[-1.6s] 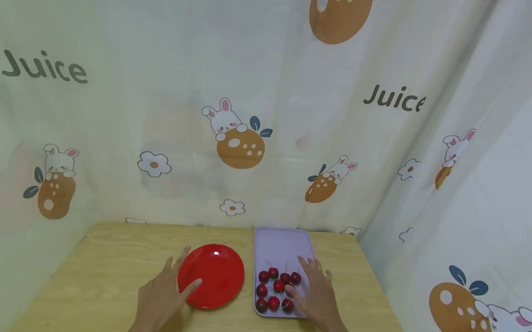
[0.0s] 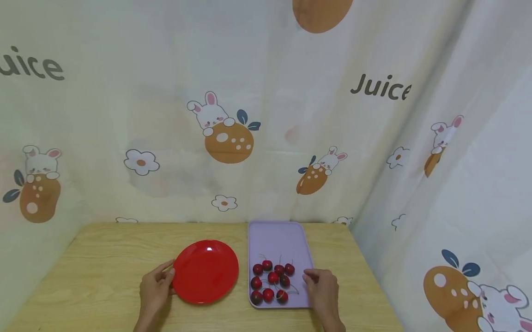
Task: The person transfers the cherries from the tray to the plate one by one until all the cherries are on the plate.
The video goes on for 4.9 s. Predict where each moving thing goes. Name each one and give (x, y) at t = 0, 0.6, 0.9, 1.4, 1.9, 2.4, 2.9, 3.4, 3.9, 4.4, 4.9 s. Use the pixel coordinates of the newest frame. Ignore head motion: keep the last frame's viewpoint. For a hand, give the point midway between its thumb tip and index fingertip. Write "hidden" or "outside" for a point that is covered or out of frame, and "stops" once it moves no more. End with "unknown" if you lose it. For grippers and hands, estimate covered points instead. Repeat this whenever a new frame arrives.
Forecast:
pair of red cherries with joined stems: (283, 290) (283, 290) (283, 290) (283, 289) (283, 289) (283, 286) (288, 288) (288, 287) (290, 284) stops
right hand: (312, 270) (306, 282) (305, 287) (304, 289) (304, 287) (307, 281) (308, 273) (307, 271) (309, 270) stops

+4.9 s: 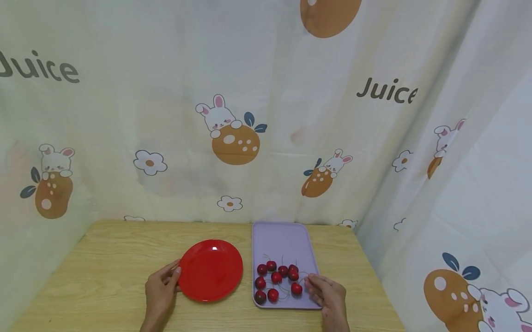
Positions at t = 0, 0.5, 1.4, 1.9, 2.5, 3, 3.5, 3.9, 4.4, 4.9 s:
pair of red cherries with joined stems: (295, 282) (294, 281) (293, 278) (289, 276) (281, 272) (273, 270) (264, 267) (257, 264) (251, 266) (244, 268)
right hand: (316, 271) (315, 270) (314, 268) (312, 265) (304, 263) (296, 262) (288, 260) (280, 257) (275, 258) (267, 258)

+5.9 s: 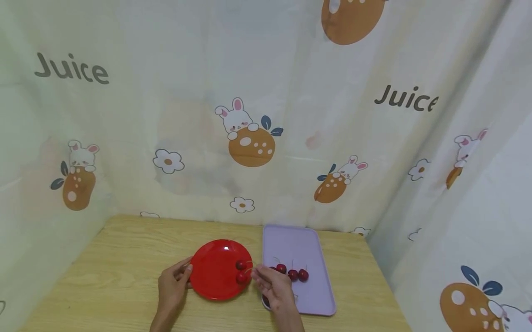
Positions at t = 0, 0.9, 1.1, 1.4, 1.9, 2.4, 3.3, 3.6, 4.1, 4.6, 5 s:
pair of red cherries with joined stems: (241, 272) (232, 270) (230, 271) (227, 271) (221, 270) (215, 270) (206, 269) (203, 267) (201, 270) stops
right hand: (266, 262) (257, 261) (255, 261) (252, 259) (245, 259) (239, 259) (231, 256) (227, 254) (225, 256) (228, 258) (229, 262)

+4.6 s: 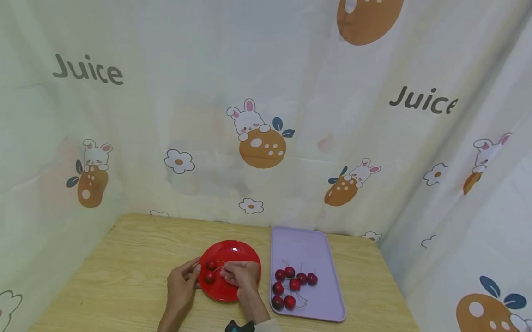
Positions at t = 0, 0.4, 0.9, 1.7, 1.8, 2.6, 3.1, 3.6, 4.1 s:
right hand: (236, 260) (237, 263) (239, 265) (240, 265) (240, 264) (256, 259) (277, 259) (297, 263) (309, 268)

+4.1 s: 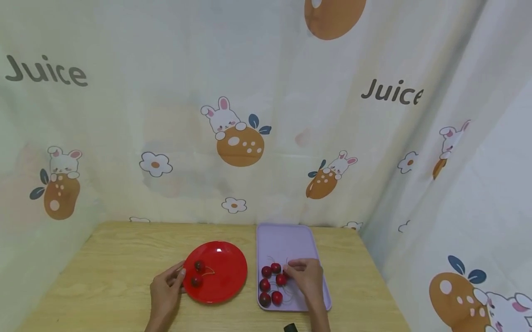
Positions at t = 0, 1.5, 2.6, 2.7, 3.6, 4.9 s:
right hand: (294, 262) (298, 285) (296, 284) (296, 284) (297, 281) (292, 278)

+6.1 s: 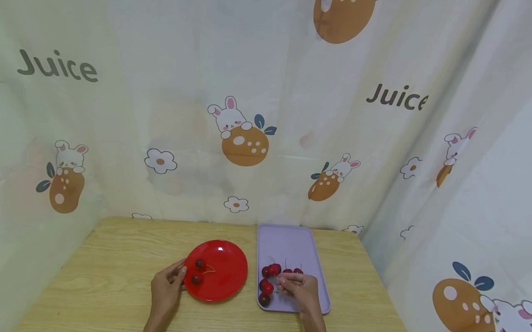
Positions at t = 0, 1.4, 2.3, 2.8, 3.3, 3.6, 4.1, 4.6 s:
pair of red cherries with joined stems: (271, 279) (263, 280) (260, 279) (259, 278) (258, 278) (255, 278) (249, 278) (244, 278)
right hand: (289, 273) (282, 274) (277, 272) (277, 272) (275, 272) (272, 272) (267, 271) (262, 271)

